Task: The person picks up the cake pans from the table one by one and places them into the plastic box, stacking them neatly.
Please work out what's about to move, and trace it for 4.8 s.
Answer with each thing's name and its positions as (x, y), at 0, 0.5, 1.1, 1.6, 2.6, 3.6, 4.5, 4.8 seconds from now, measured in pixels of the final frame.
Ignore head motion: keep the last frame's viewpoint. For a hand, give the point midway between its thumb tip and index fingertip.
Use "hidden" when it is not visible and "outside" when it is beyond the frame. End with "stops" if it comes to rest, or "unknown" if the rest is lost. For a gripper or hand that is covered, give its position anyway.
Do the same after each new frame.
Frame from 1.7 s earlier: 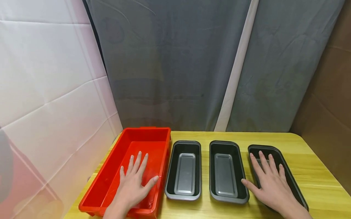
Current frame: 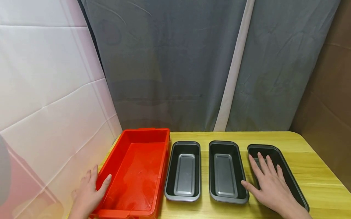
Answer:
left hand: (98, 169) (96, 177) (93, 177) stops
right hand: (236, 167) (236, 167) (232, 165) (223, 164) (208, 167) (194, 170) (190, 175) (190, 177)

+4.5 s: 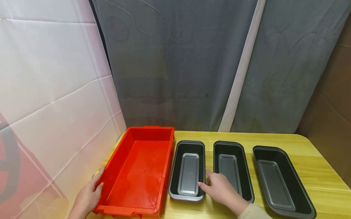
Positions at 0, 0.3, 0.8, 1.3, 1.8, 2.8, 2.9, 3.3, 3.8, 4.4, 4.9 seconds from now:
dark gray metal loaf pan: (188, 171) (188, 171) (188, 171) (189, 170) (189, 170) (193, 170) (194, 169) (193, 166) (191, 163) (189, 162) (186, 160)
right hand: (194, 175) (194, 177) (194, 180) (196, 175) (196, 173) (200, 173) (201, 172) (202, 170) (200, 167) (199, 165) (196, 164)

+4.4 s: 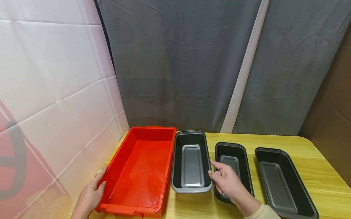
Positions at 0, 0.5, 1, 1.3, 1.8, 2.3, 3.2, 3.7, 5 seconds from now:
dark gray metal loaf pan: (191, 162) (187, 160) (183, 159) (180, 159) (175, 158) (168, 159) (159, 160) (153, 162) (143, 165)
right hand: (200, 166) (197, 164) (193, 163) (190, 162) (185, 161) (178, 160) (167, 161) (161, 162) (150, 165)

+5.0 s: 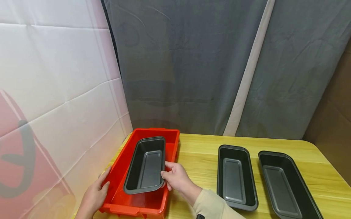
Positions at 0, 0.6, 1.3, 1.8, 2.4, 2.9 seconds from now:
right hand: (154, 166) (152, 168) (150, 173) (151, 178) (153, 180) (155, 181)

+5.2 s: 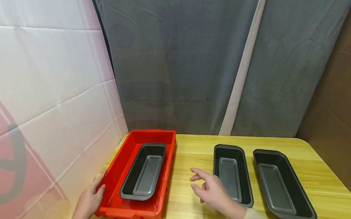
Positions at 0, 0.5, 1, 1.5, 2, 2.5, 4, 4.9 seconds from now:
right hand: (181, 176) (195, 177) (204, 178) (217, 181) (236, 181) (242, 188) (240, 191) (241, 184)

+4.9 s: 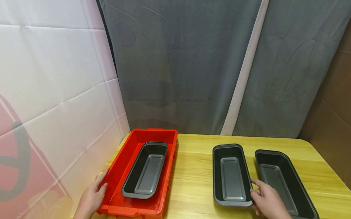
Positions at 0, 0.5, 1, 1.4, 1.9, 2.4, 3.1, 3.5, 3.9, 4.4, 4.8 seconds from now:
dark gray metal loaf pan: (231, 175) (231, 174) (230, 172) (229, 169) (224, 166) (218, 163) (207, 160) (201, 160) (197, 158) (193, 158) (188, 158)
right hand: (242, 184) (241, 183) (241, 181) (240, 177) (235, 174) (229, 171) (217, 167) (212, 166) (208, 165) (204, 163) (199, 162)

